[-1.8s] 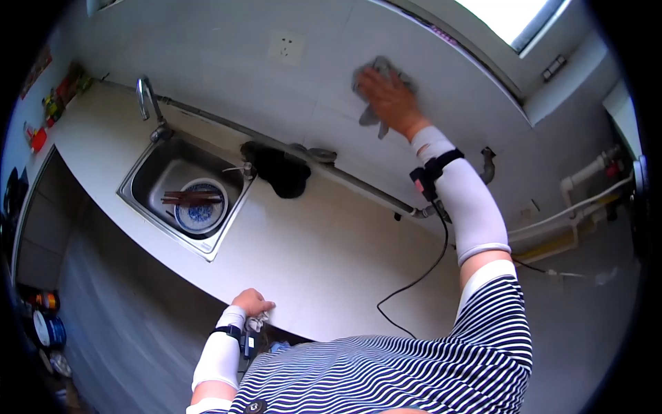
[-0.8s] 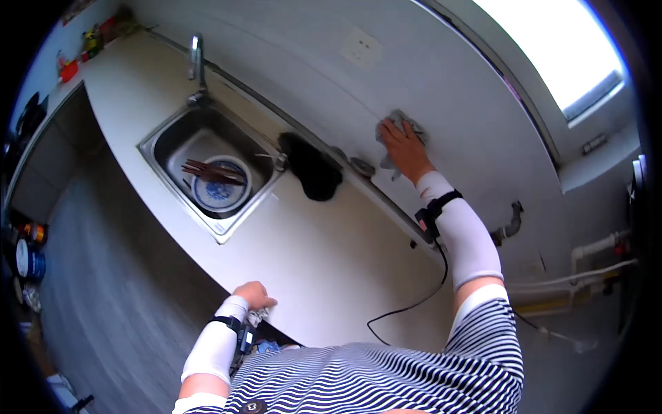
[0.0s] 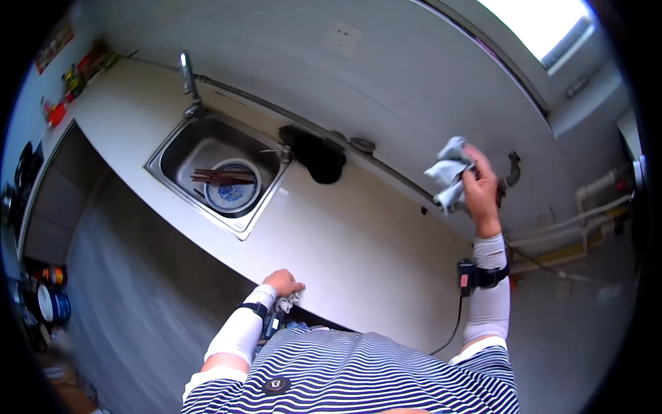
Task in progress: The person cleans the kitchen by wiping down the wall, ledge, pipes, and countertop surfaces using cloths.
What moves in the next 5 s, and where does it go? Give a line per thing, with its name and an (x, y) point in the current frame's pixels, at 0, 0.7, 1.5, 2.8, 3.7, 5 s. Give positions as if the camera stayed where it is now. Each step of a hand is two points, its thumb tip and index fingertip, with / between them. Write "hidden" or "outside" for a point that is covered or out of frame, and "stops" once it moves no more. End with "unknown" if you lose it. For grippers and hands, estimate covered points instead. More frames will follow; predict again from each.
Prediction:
light blue cloth: (450, 172) (409, 259) (326, 261) (289, 235) (309, 258) (355, 182)
small crumpled grey-white rag: (288, 302) (299, 303) (329, 295) (393, 270) stops
left hand: (303, 287)/(292, 288) (315, 282)/(302, 282) (330, 262)/(331, 259) (290, 253)/(287, 223) (298, 256)/(314, 258) (356, 196)/(357, 172)
right hand: (468, 168)/(466, 149) (428, 249)/(412, 244) (358, 263)/(354, 251) (387, 276)/(404, 269) stops

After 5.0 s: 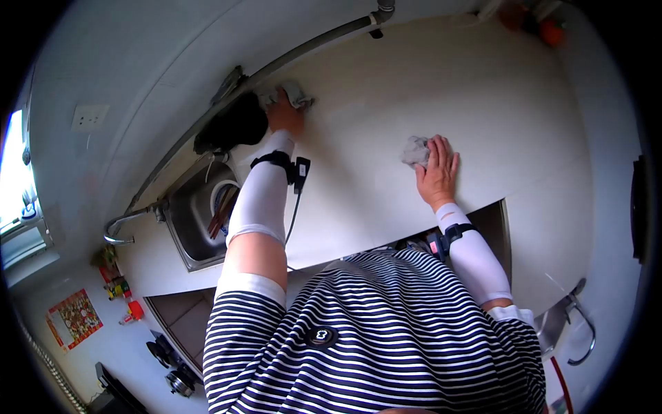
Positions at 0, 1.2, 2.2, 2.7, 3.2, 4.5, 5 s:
light blue cloth: (290, 97) (287, 75) (298, 68) (289, 79) (288, 73) (288, 76) (282, 77)
left hand: (306, 108)/(280, 88) (273, 66)/(273, 62) (295, 66)/(280, 57) (297, 83)/(276, 72) (297, 58)/(284, 59) (306, 80)/(285, 66) (296, 82)/(281, 70)

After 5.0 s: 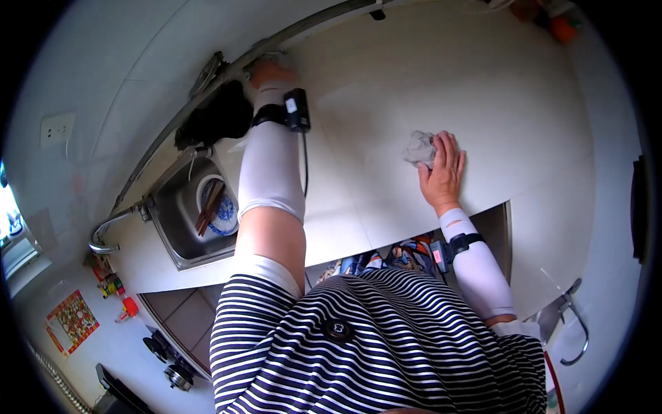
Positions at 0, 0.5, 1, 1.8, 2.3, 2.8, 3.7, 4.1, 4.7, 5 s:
light blue cloth: (269, 62) (269, 61) (265, 54) (282, 56) (264, 51) (265, 56) (262, 56) (265, 52) (318, 37) (357, 20)
left hand: (285, 68)/(268, 54) (293, 57)/(275, 51) (283, 58)/(259, 46) (302, 61)/(277, 51) (281, 56)/(257, 43) (271, 60)/(264, 52) (273, 56)/(258, 49) (280, 50)/(263, 41) (327, 48)/(309, 33) (366, 36)/(352, 23)

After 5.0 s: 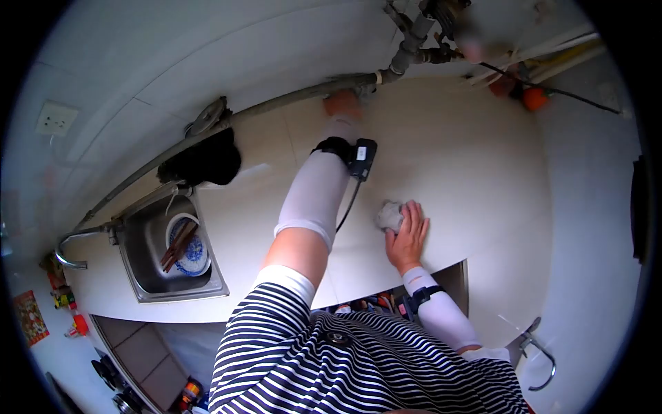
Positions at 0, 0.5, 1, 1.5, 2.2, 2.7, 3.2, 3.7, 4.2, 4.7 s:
light blue cloth: (350, 89) (345, 91) (273, 119) (330, 99) (394, 89) (421, 95) (343, 114) (285, 208) (336, 274) (297, 146)
left hand: (355, 106)/(344, 91) (363, 114)/(338, 98) (285, 124)/(266, 111) (336, 91)/(319, 92) (400, 101)/(387, 86) (419, 103)/(419, 90) (340, 126)/(335, 105) (281, 221)/(281, 200) (328, 280)/(338, 266) (299, 161)/(293, 136)

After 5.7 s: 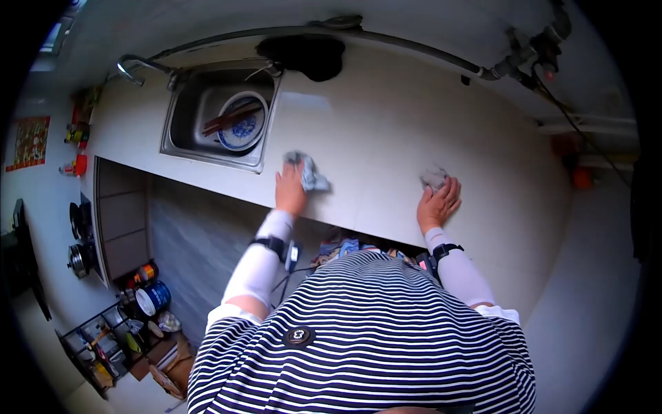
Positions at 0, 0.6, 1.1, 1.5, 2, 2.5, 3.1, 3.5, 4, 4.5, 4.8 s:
light blue cloth: (306, 173) (355, 113) (436, 171) (395, 175) (469, 181) (392, 200) (483, 154) (514, 178) (520, 207) (514, 134) (499, 113)
small crumpled grey-white rag: (433, 178) (434, 178) (449, 206) (502, 238) stops
left hand: (302, 185)/(302, 160) (350, 127)/(356, 103) (425, 185)/(438, 167) (388, 193)/(393, 163) (458, 194)/(468, 174) (381, 215)/(397, 191) (475, 170)/(486, 146) (504, 194)/(517, 178) (508, 214)/(520, 212) (510, 146)/(513, 128) (499, 126)/(498, 101)
right hand: (428, 189)/(448, 177) (428, 189)/(450, 177) (453, 221)/(463, 207) (495, 247)/(509, 240) stops

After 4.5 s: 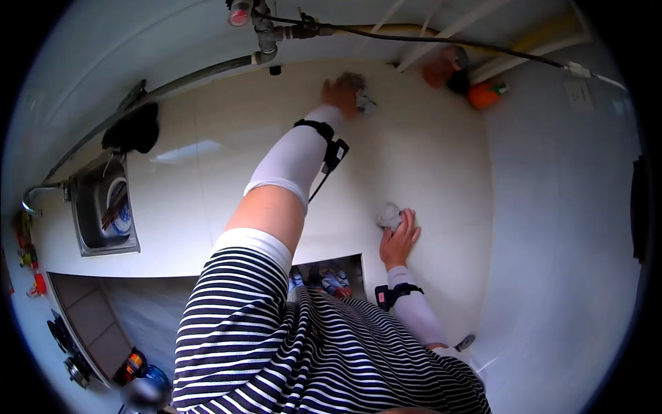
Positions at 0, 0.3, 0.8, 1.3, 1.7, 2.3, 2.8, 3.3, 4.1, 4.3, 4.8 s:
light blue cloth: (357, 93) (327, 82) (258, 84) (220, 149) (275, 225) (215, 99) (271, 97) (285, 230) (183, 200) (244, 223) (151, 264)
left hand: (357, 109)/(355, 86) (331, 95)/(322, 69) (267, 97)/(251, 75) (228, 163)/(217, 142) (265, 237)/(271, 217) (227, 109)/(213, 93) (266, 110)/(268, 93) (274, 241)/(288, 227) (190, 212)/(183, 198) (237, 237)/(240, 217) (158, 272)/(145, 258)

